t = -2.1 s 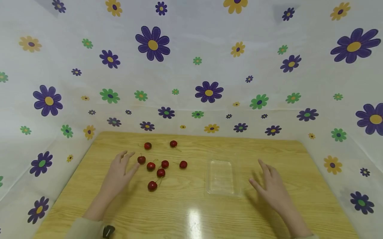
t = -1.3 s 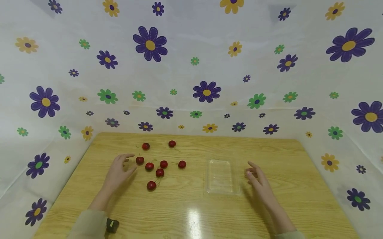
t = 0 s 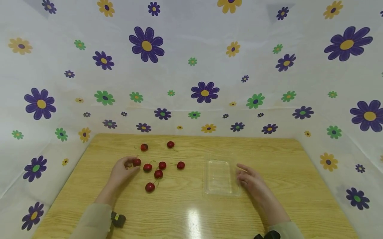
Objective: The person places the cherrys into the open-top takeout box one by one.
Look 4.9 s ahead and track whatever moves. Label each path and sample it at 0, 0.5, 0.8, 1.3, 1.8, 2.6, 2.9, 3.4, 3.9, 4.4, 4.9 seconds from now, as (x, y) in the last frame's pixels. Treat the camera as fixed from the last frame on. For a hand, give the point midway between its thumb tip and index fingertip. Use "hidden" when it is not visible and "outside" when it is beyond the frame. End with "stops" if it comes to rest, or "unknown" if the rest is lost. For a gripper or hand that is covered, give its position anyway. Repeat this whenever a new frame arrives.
red cherry: (136, 162) (136, 162) (136, 162) (135, 161) (138, 159) (157, 155) (167, 155) (183, 158) (198, 160) (212, 163) (217, 171)
left hand: (141, 162) (140, 161) (139, 161) (139, 161) (141, 157) (159, 154) (169, 154) (184, 157) (199, 158) (213, 161) (218, 170)

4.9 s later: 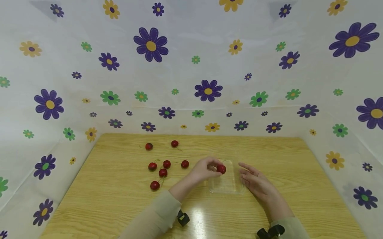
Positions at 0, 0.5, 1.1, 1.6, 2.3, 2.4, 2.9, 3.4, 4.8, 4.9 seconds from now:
red cherry: (221, 169) (222, 174) (224, 182) stops
left hand: (222, 168) (223, 174) (221, 172) (219, 168) (206, 168) (203, 168) (190, 164) (176, 157) (153, 146) (153, 145)

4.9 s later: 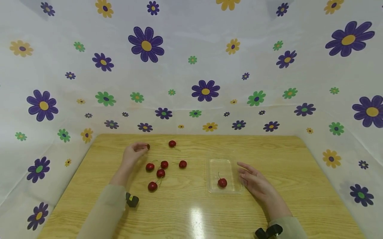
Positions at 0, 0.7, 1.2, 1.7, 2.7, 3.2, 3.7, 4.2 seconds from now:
red cherry: (147, 147) (146, 146) (146, 146) (146, 145) (145, 146) (143, 150) (146, 152) (156, 154)
left hand: (150, 146) (149, 146) (148, 144) (149, 143) (147, 145) (147, 148) (150, 151) (158, 152)

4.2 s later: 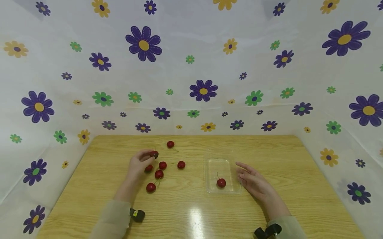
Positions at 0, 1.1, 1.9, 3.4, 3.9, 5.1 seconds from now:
red cherry: (154, 155) (180, 156) (199, 163) (218, 176) (218, 178) (216, 186)
left hand: (157, 153) (181, 155) (199, 161) (220, 175) (220, 178) (217, 174)

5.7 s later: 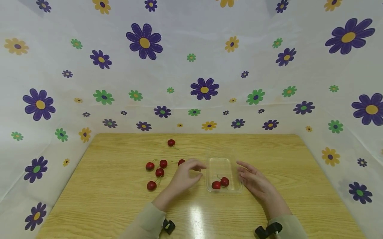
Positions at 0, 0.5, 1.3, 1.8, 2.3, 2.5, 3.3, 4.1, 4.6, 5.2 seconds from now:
left hand: (205, 170) (195, 166) (180, 163) (170, 161) (161, 159) (159, 160) (153, 161) (154, 164) (153, 163) (153, 161)

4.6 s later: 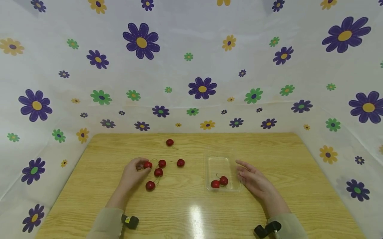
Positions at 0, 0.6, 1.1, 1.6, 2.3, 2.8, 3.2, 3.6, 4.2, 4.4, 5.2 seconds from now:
red cherry: (148, 165) (147, 163) (152, 161) (166, 157) (190, 153) (200, 157) (209, 162) (214, 168) (215, 172) stops
left hand: (152, 163) (151, 161) (157, 158) (169, 155) (192, 152) (202, 156) (212, 161) (216, 166) (217, 171) stops

